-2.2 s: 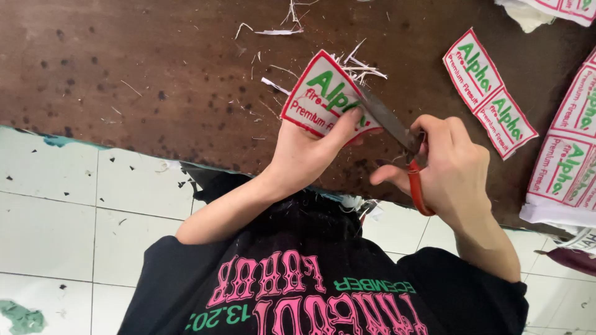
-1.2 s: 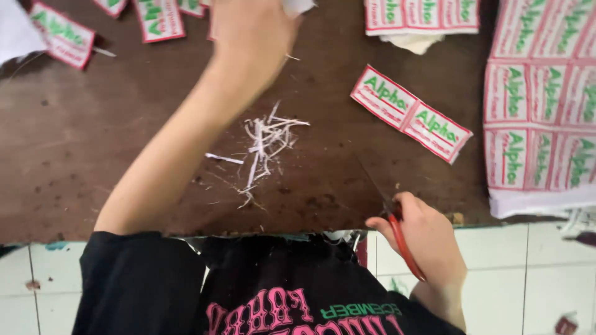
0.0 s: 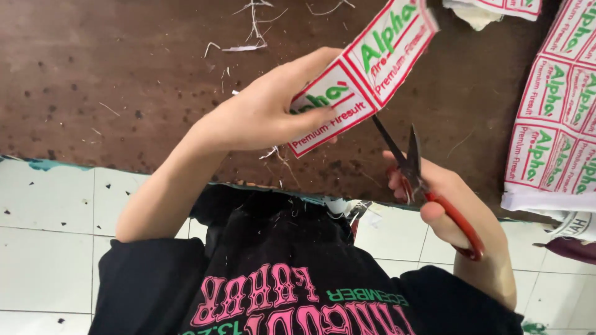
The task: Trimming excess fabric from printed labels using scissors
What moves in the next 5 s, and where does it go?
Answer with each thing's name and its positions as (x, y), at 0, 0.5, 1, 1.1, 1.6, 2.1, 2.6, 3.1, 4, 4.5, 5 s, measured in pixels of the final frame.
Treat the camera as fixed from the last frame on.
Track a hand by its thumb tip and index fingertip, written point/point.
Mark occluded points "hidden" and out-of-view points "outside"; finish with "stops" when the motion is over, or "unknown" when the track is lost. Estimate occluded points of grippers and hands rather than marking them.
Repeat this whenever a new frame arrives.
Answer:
red-handled scissors: (413, 179) (392, 165) (387, 162) (386, 162) (378, 162) (374, 162) (373, 162) (376, 171) (373, 171) (369, 171) (414, 174)
red-bordered Alpha fabric label: (330, 107) (315, 119) (309, 117) (309, 117) (304, 121) (306, 130) (308, 136) (303, 140) (303, 152) (302, 157) (333, 147)
red-bordered Alpha fabric label: (393, 47) (363, 69) (358, 71) (358, 73) (347, 71) (354, 75) (345, 77) (329, 82) hidden hidden hidden
left hand: (336, 111)/(361, 68) (320, 127)/(346, 87) (318, 126)/(343, 86) (316, 127)/(343, 88) (320, 130)/(338, 91) (320, 138)/(328, 119) (325, 142)/(328, 124) (326, 126)/(302, 132) (332, 136)/(321, 135) (332, 143)/(323, 144) (363, 132)/(349, 132)
right hand: (435, 209)/(386, 162) (415, 186)/(367, 168) (414, 180)/(368, 173) (413, 180)/(371, 175) (405, 184)/(360, 175) (396, 184)/(362, 175) (396, 183)/(362, 174) (405, 187)/(364, 188) (391, 190)/(364, 186) (388, 188)/(374, 186) (468, 198)/(382, 178)

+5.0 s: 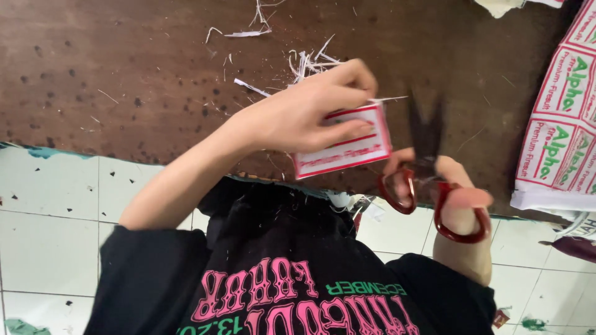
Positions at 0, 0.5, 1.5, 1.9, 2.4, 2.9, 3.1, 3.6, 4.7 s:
red-handled scissors: (425, 169) (506, 184) (453, 103) (451, 118) (376, 149) (373, 148) (372, 145) (386, 155) (402, 145)
red-bordered Alpha fabric label: (342, 140) (402, 107) (362, 138) (335, 99) (308, 92) (318, 104) (319, 106) (292, 82) (305, 101)
left hand: (373, 124)/(359, 124) (420, 90)/(399, 87) (358, 224)/(390, 82) (355, 129)/(358, 124) (333, 101)/(336, 94) (344, 118)/(344, 103) (349, 120)/(349, 109) (341, 103)/(347, 99) (347, 118)/(335, 135)
right hand: (484, 197)/(390, 172) (524, 219)/(461, 164) (404, 116)/(411, 88) (410, 114)/(409, 99) (348, 186)/(369, 113) (348, 182)/(357, 130) (347, 176)/(344, 135) (358, 200)/(375, 112) (358, 182)/(405, 109)

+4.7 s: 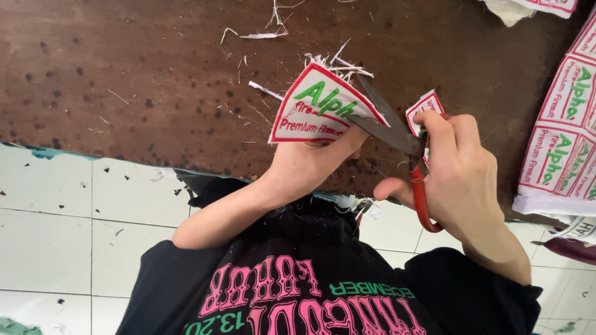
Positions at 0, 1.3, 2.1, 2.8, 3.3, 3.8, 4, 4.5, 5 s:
red-handled scissors: (416, 153) (413, 159) (411, 159) (407, 157) (406, 157) (403, 155) (405, 153) (397, 150) (404, 152)
red-bordered Alpha fabric label: (323, 109) (321, 121) (318, 123) (313, 120) (312, 120) (314, 119) (311, 108) (318, 112) (308, 106)
left hand: (365, 127)/(352, 143) (364, 125)/(359, 144) (360, 128)/(352, 147) (357, 129)/(359, 137) (357, 131)/(348, 162) (363, 131)/(353, 156) (353, 130)/(358, 123) (354, 126)/(361, 120) (350, 118)/(359, 118)
right hand: (371, 189)/(419, 118) (368, 203)/(414, 123) (366, 203)/(414, 125) (360, 199)/(410, 121) (358, 197)/(409, 130) (359, 196)/(402, 136) (360, 189)/(405, 129) (357, 192)/(398, 126) (363, 195)/(394, 127)

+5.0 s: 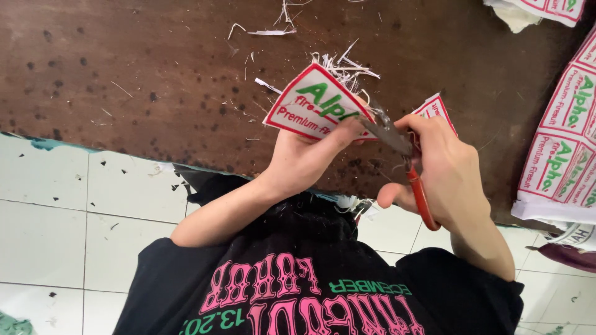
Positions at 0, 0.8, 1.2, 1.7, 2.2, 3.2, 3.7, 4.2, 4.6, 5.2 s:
red-handled scissors: (410, 154) (402, 153) (397, 152) (396, 149) (394, 150) (382, 151) (407, 152) (414, 162) (397, 163) (496, 108)
red-bordered Alpha fabric label: (317, 106) (330, 116) (330, 117) (328, 115) (334, 117) (339, 129) (331, 144) (311, 162) (319, 188) (400, 115)
left hand: (359, 120)/(367, 119) (353, 127)/(358, 117) (354, 121)/(359, 114) (348, 119)/(358, 111) (348, 113)/(350, 107) (340, 114)/(347, 107) (336, 119)/(343, 126) (333, 149)/(324, 157) (342, 182)/(318, 177) (359, 176)/(385, 120)
right hand: (367, 196)/(400, 130) (360, 187)/(401, 126) (357, 194)/(397, 125) (358, 192)/(396, 118) (358, 180)/(391, 126) (354, 189)/(375, 123) (381, 176)/(393, 120) (383, 192)/(387, 129) (366, 161)/(353, 143) (448, 116)/(450, 90)

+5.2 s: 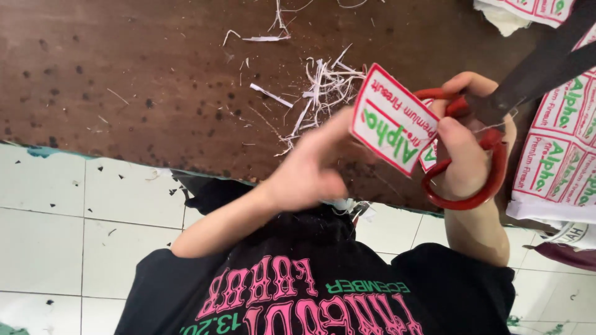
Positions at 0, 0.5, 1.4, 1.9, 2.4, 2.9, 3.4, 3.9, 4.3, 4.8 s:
red-handled scissors: (488, 112) (410, 157) (405, 155) (405, 157) (402, 157) (411, 156) (397, 154) (395, 153) (394, 160) (396, 160)
red-bordered Alpha fabric label: (395, 119) (314, 109) (311, 119) (313, 123) (313, 124) (305, 115) (305, 117) (315, 121) stops
left hand: (355, 180)/(380, 124) (358, 120)/(373, 117) (357, 132)/(346, 149) (354, 140)/(347, 149) (355, 134)/(339, 156) (356, 127)/(357, 143) (350, 134)/(341, 157) (354, 137)/(353, 146) (360, 139)/(357, 156) (354, 141)/(339, 158)
right hand: (442, 120)/(444, 94) (375, 180)/(420, 107) (361, 193)/(409, 121) (359, 193)/(408, 120) (363, 194)/(404, 132) (371, 187)/(408, 131) (357, 199)/(392, 121) (359, 200)/(388, 123) (367, 203)/(385, 141) (362, 207)/(388, 133)

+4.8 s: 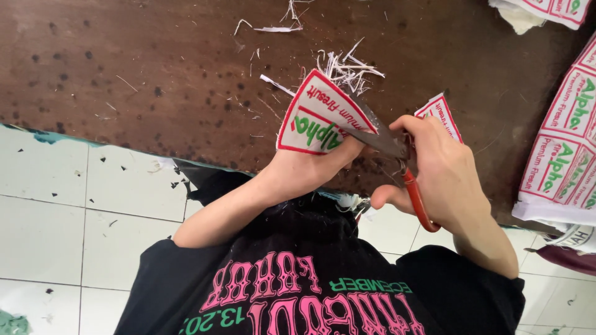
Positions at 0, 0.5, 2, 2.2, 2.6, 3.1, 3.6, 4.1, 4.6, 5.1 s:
red-handled scissors: (404, 156) (410, 162) (395, 157) (394, 161) (395, 160) (415, 156) (438, 173) (431, 171) (459, 189) (469, 180)
red-bordered Alpha fabric label: (322, 115) (321, 108) (354, 146) (355, 144) (358, 143) (351, 132) (353, 36) hidden hidden hidden
red-bordered Alpha fabric label: (439, 125) (439, 125) (439, 125) (439, 125) (439, 125) (439, 125) (439, 125) (439, 125) (433, 136) outside
left hand: (364, 135)/(348, 152) (367, 130)/(370, 134) (361, 124)/(355, 128) (363, 121)/(355, 128) (363, 119)/(357, 124) (357, 110)/(355, 110) outside unknown
right hand: (370, 203)/(397, 129) (386, 205)/(396, 134) (365, 198)/(393, 132) (372, 199)/(388, 134) (367, 200)/(388, 130) (383, 169)/(405, 131) (414, 183)/(445, 174) (406, 175)/(446, 172) (442, 185)/(461, 195) (450, 184)/(466, 173)

